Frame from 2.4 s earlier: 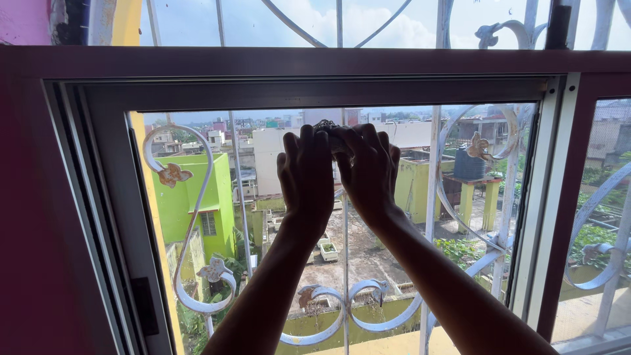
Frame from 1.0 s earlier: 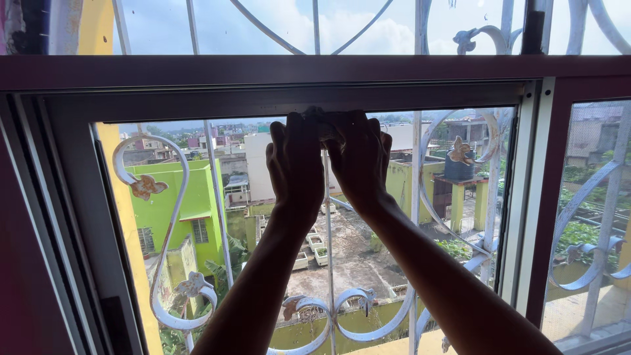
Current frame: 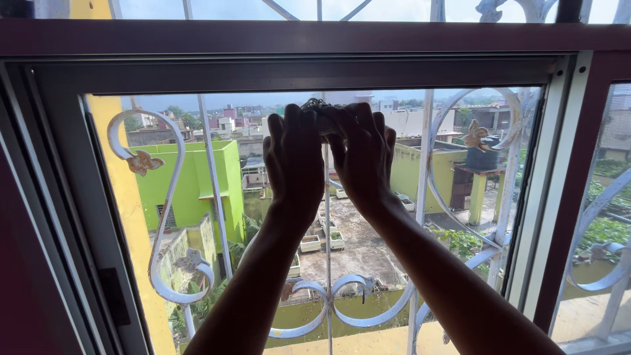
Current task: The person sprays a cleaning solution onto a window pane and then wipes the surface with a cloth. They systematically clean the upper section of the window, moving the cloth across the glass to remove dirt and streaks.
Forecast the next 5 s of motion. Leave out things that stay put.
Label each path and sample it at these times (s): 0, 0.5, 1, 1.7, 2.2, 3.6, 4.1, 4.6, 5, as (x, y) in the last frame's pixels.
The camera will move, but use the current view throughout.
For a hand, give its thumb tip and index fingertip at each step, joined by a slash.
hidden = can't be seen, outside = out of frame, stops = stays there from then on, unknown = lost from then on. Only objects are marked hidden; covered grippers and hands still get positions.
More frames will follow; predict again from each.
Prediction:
dark wiry scrubbing pad: (320, 115) (323, 99) (328, 109) (353, 104) (358, 110) (367, 108) (370, 101) (370, 130) (373, 103)
left hand: (304, 137)/(308, 122) (307, 122)/(310, 95) (320, 127)/(317, 116) (346, 125)/(342, 106) (349, 125)/(348, 114) (356, 127)/(355, 111) (362, 121)/(360, 90) (361, 147)/(356, 133) (365, 122)/(363, 102)
right hand: (327, 134)/(328, 114) (332, 123)/(333, 96) (334, 129)/(334, 107) (356, 123)/(363, 102) (361, 126)/(365, 109) (370, 127)/(376, 107) (373, 120)/(381, 96) (376, 147)/(378, 129) (377, 122)/(382, 100)

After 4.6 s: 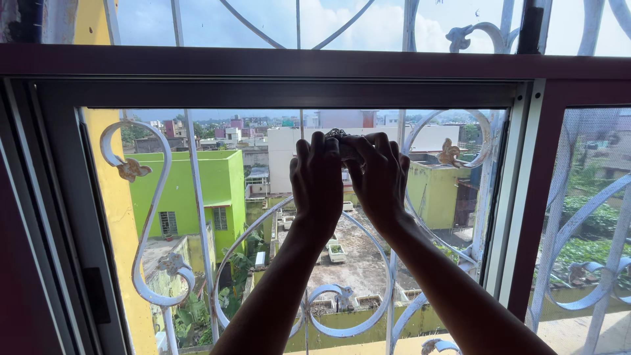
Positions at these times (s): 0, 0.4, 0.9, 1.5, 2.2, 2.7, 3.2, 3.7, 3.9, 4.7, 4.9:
dark wiry scrubbing pad: (340, 144) (342, 118) (343, 140) (345, 134) (350, 127) (352, 115) (349, 133) (350, 118) (350, 130) (352, 127) (351, 141)
left hand: (333, 160)/(328, 146) (336, 136)/(332, 117) (333, 157)/(329, 139) (338, 155)/(331, 137) (344, 145)/(337, 128) (344, 132)/(340, 110) (339, 153)/(335, 139) (340, 134)/(337, 109) (340, 148)/(337, 132) (345, 148)/(339, 131) (343, 159)/(339, 141)
right hand: (345, 160)/(346, 143) (346, 137)/(349, 116) (348, 157)/(349, 137) (347, 150)/(351, 133) (351, 141)/(355, 125) (352, 129)/(361, 113) (350, 148)/(355, 132) (345, 127)/(359, 116) (351, 144)/(357, 128) (356, 144)/(358, 125) (355, 157)/(358, 138)

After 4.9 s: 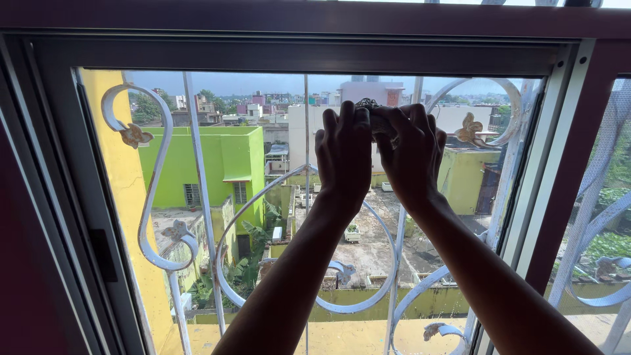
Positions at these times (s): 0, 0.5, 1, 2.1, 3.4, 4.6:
dark wiry scrubbing pad: (372, 115) (375, 93) (373, 100) (387, 87) (396, 95) (399, 100)
left hand: (361, 136)/(358, 115) (363, 115)/(360, 94) (362, 121)/(360, 104) (375, 110)/(372, 79) (385, 116)/(381, 88) (386, 122)/(384, 102)
right hand: (374, 134)/(380, 113) (374, 110)/(382, 94) (374, 119)/(381, 101) (385, 105)/(398, 85) (394, 111)/(404, 93) (399, 117)/(406, 100)

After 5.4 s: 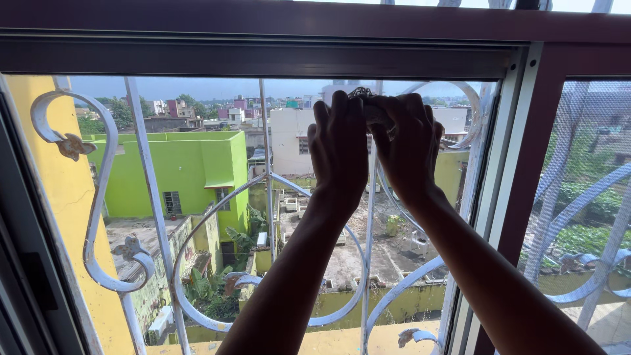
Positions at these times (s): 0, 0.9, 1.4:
left hand: (356, 127)/(353, 109) (358, 132)/(354, 115) (361, 116)/(358, 95)
right hand: (365, 120)/(374, 105) (369, 127)/(375, 111) (370, 116)/(381, 93)

